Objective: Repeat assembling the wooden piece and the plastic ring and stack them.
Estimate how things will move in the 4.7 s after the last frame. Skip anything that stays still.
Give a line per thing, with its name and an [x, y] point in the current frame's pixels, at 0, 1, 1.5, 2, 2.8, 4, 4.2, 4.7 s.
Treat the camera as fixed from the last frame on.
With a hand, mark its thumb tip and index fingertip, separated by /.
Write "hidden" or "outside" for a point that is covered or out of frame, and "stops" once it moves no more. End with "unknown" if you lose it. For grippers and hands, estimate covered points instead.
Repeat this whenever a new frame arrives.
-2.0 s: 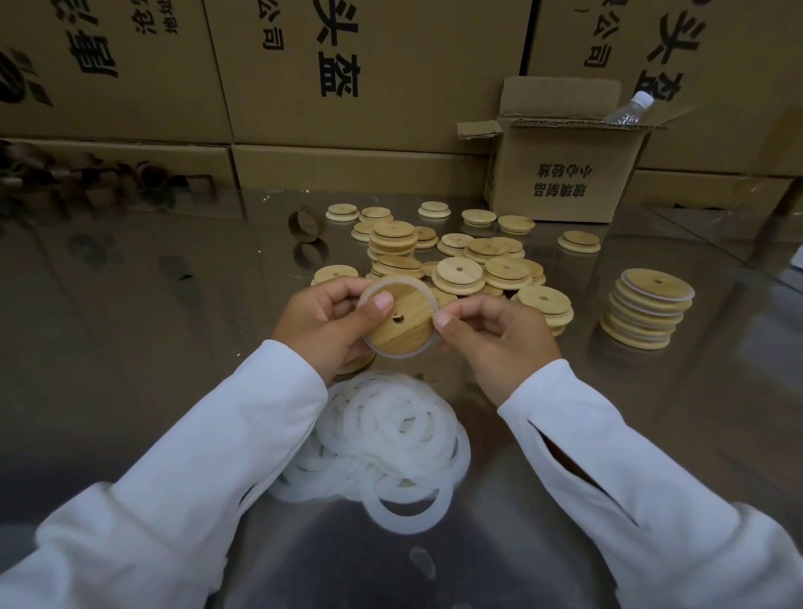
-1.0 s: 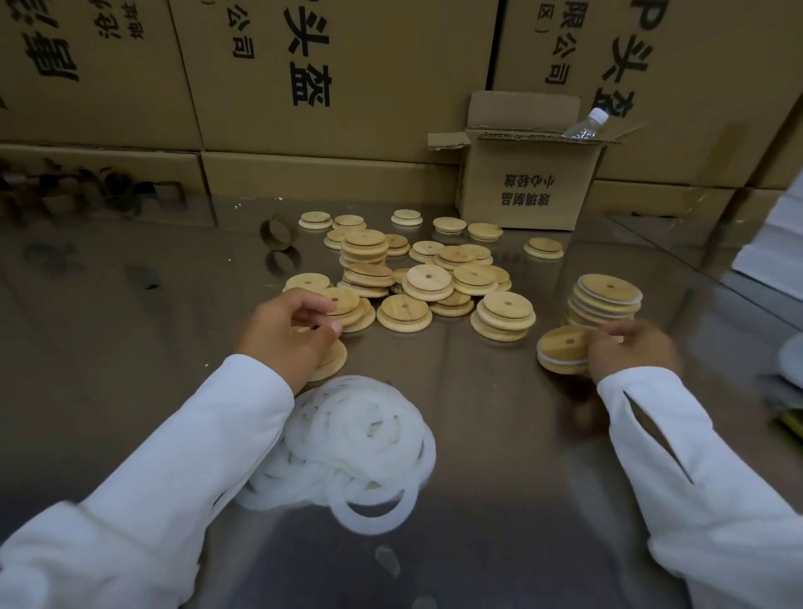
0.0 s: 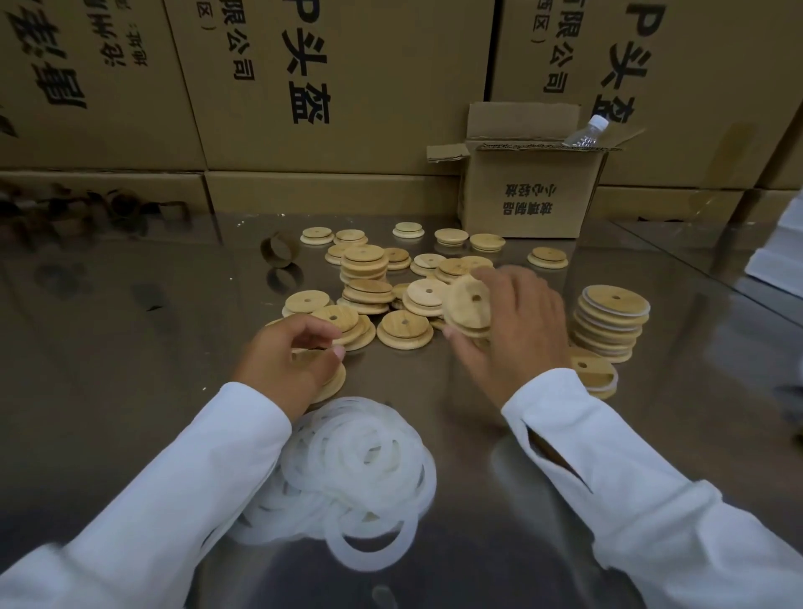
round wooden lid: [472, 305] [333, 329] [372, 370] [376, 370] [371, 346] [371, 363] [368, 357] [370, 354]
translucent white plastic ring: hidden [362, 415] [373, 370] [374, 367] [371, 344] [368, 362] [368, 356] [371, 354]
left hand: [341, 342]/[346, 333] [332, 318]/[339, 295] [366, 340]/[385, 333] [367, 344]/[391, 327] [355, 330]/[376, 309] [365, 354]/[371, 321] [364, 348]/[371, 318] [367, 347]/[369, 316]
right hand: [446, 329]/[474, 274] [367, 385]/[361, 384] [389, 342]/[390, 336] [393, 339]/[396, 342] [396, 329]/[404, 321] [391, 341]/[395, 341] [392, 334]/[394, 342] [396, 332]/[403, 333]

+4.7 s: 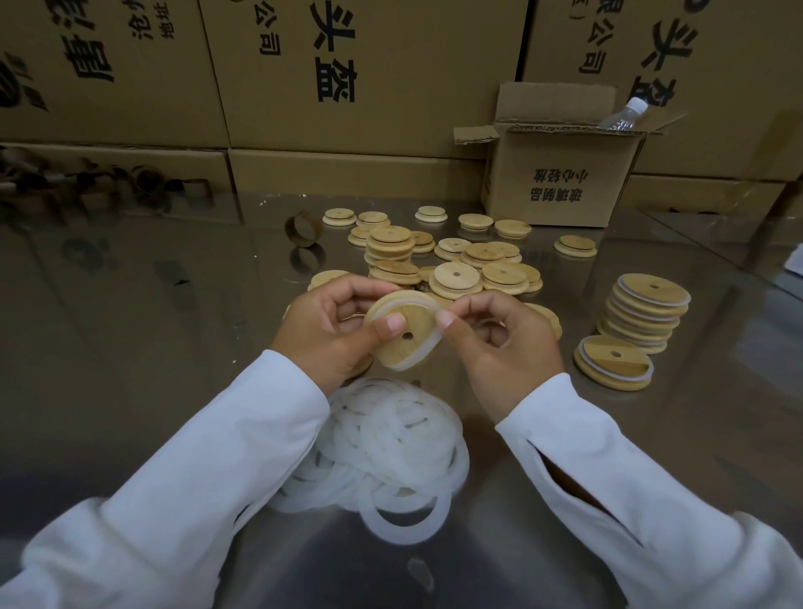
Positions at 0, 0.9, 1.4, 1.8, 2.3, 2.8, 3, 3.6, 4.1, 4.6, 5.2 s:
left hand: [404, 324]/[405, 293] [406, 326]/[413, 300] [398, 319]/[406, 290] [387, 309]/[399, 283] [403, 317]/[409, 294] [404, 319]/[405, 302] [404, 322]/[406, 304] [391, 309]/[398, 287] [399, 319]/[399, 299] [390, 313]/[394, 297] [385, 309]/[391, 291]
right hand: [431, 311]/[439, 312] [443, 312]/[445, 320] [444, 311]/[446, 320] [438, 319]/[440, 326] [432, 318]/[440, 316] [439, 311]/[447, 315] [445, 313]/[447, 321] [445, 305]/[442, 312] [442, 312]/[449, 322] [444, 319]/[445, 337] [438, 324]/[436, 338]

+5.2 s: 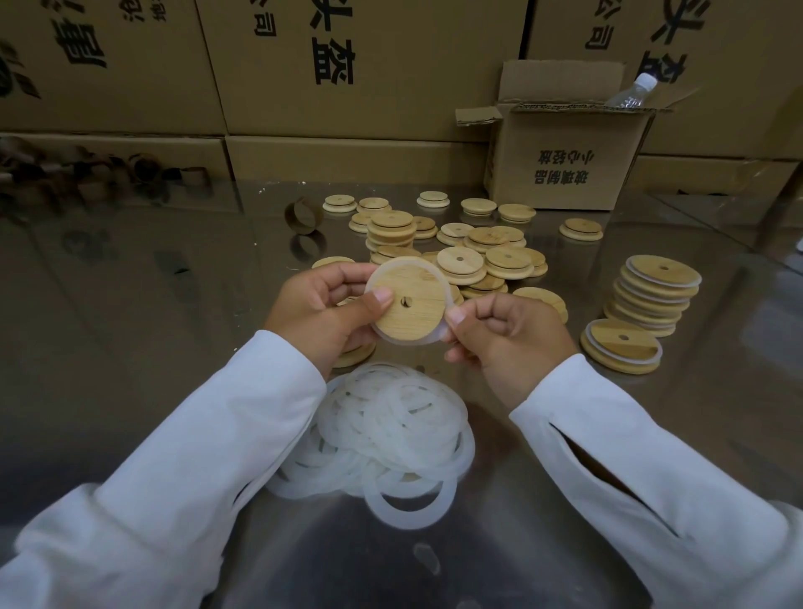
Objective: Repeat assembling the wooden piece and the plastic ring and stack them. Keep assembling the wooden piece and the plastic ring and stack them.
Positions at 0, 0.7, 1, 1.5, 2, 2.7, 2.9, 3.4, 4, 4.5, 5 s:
round wooden lid: [408, 300] [409, 305] [410, 306] [407, 305] [467, 301] [627, 326] [631, 326] [642, 327] stops
translucent white plastic ring: [409, 301] [412, 308] [412, 307] [407, 307] [467, 303] [627, 329] [631, 329] [642, 330] stops
round wooden lid: [355, 353] [355, 353] [355, 353] [355, 353] [355, 353] [355, 353] [355, 353] [364, 321] [427, 325] [379, 299] [385, 311]
left hand: [387, 293]/[393, 274] [388, 297]/[400, 281] [390, 298]/[403, 281] [389, 297]/[399, 280] [388, 299]/[389, 279] [366, 298]/[370, 280] [355, 301]/[359, 287] [378, 335]/[356, 287] [398, 288]/[397, 275] [348, 276]/[360, 285] [359, 283]/[371, 300]
right hand: [441, 308]/[440, 322] [444, 308]/[445, 322] [445, 305]/[447, 318] [455, 291]/[459, 295] [487, 280]/[487, 287] [679, 313]/[678, 316] [596, 289]/[598, 268] [483, 315]/[482, 301] [427, 325]/[426, 317] [404, 374]/[405, 382] [411, 368]/[418, 371]

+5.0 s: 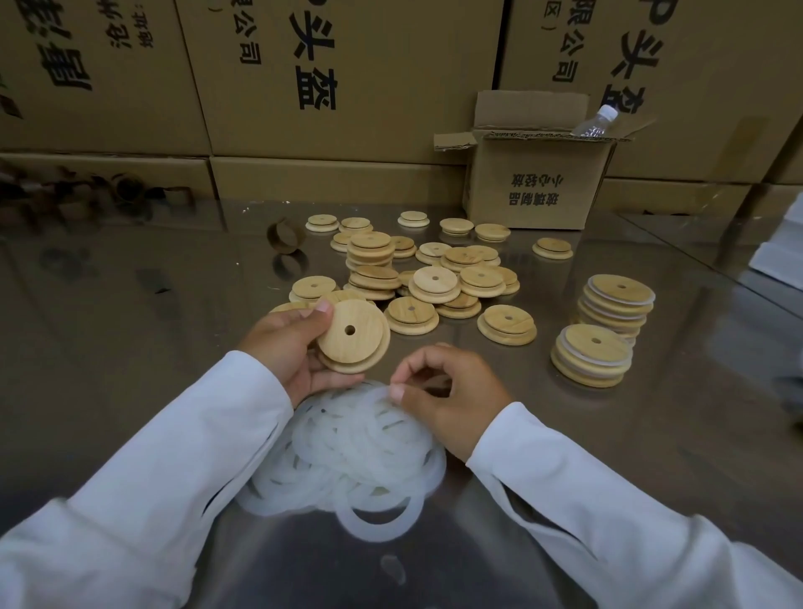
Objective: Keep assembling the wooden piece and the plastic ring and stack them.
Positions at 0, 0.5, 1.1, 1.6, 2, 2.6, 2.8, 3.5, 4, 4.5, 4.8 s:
round wooden lid: [351, 334] [387, 355] [399, 355] [395, 344] [390, 335] [390, 356] [382, 356] [383, 346] [386, 343] [378, 340] [372, 338]
translucent white plastic ring: [383, 416] [405, 361] [399, 351] [397, 340] [392, 332] [389, 353] [382, 354] [386, 345] [389, 342] [385, 338] [379, 334]
left hand: [335, 304]/[347, 320] [377, 324]/[397, 337] [385, 344]/[410, 325] [381, 331]/[405, 309] [372, 324]/[398, 303] [390, 349]/[401, 310] [385, 340]/[396, 313] [385, 334]/[389, 306] [381, 334]/[390, 309] [372, 324]/[384, 305] [365, 319]/[379, 300]
right hand: [384, 385]/[389, 388] [417, 324]/[425, 315] [422, 325]/[424, 328] [428, 321]/[426, 322] [422, 321]/[422, 322] [418, 328]/[419, 334] [409, 333]/[411, 337] [404, 335]/[413, 330] [418, 328]/[419, 333] [415, 327]/[419, 338] [407, 331]/[413, 340]

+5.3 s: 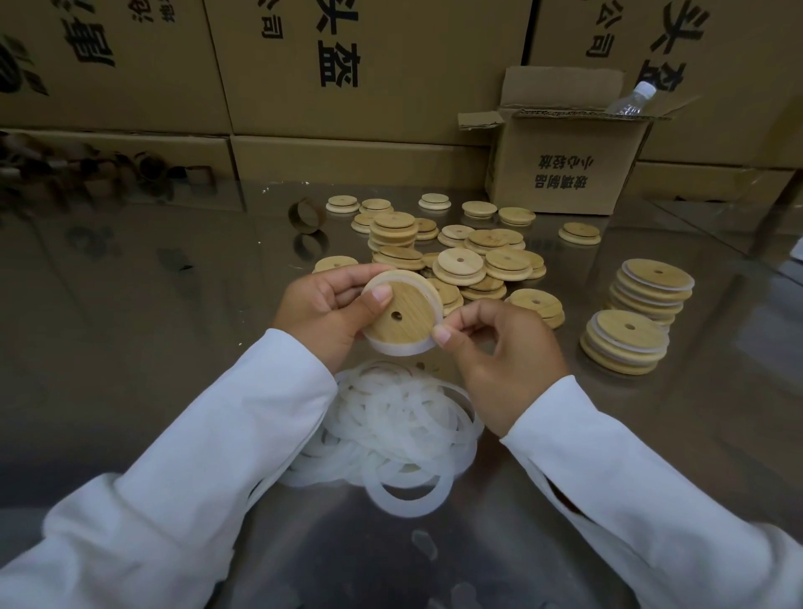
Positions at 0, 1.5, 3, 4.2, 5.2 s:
round wooden lid: [399, 313] [430, 322] [415, 332] [409, 314] [410, 309]
translucent white plastic ring: [403, 314] [432, 323] [415, 334] [410, 315] [411, 310]
left hand: [389, 292]/[399, 270] [416, 330]/[421, 286] [420, 323]/[415, 317] [409, 305]/[411, 296] [406, 301]/[413, 290]
right hand: [429, 323]/[436, 331] [456, 314]/[458, 326] [442, 321]/[444, 328] [437, 323]/[438, 332] [440, 324]/[433, 341]

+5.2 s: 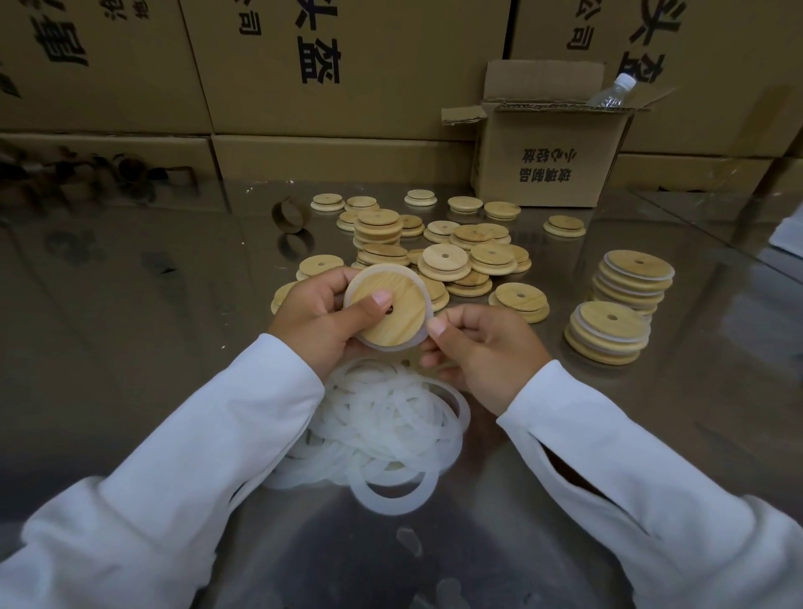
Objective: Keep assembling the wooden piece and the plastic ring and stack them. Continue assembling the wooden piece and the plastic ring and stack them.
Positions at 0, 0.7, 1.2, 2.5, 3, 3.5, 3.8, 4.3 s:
round wooden lid: [388, 306] [388, 307] [386, 307] [638, 292] [627, 302] [624, 296] stops
translucent white plastic ring: [389, 308] [389, 308] [386, 308] [638, 295] [627, 305] [624, 299] stops
round wooden lid: [518, 301] [518, 301] [518, 301] [518, 301] [518, 301] [518, 301] [508, 304] [491, 309]
left hand: [387, 298]/[395, 287] [387, 298]/[395, 288] [386, 299]/[394, 288] [366, 294]/[378, 277] [367, 290]/[377, 275] [369, 292]/[380, 279] stops
right hand: [424, 321]/[416, 338] [423, 321]/[416, 335] [419, 313]/[422, 329] [668, 287]/[692, 289] [622, 292]/[669, 294] [625, 275]/[665, 271] [478, 305]/[473, 263] [466, 309]/[499, 285]

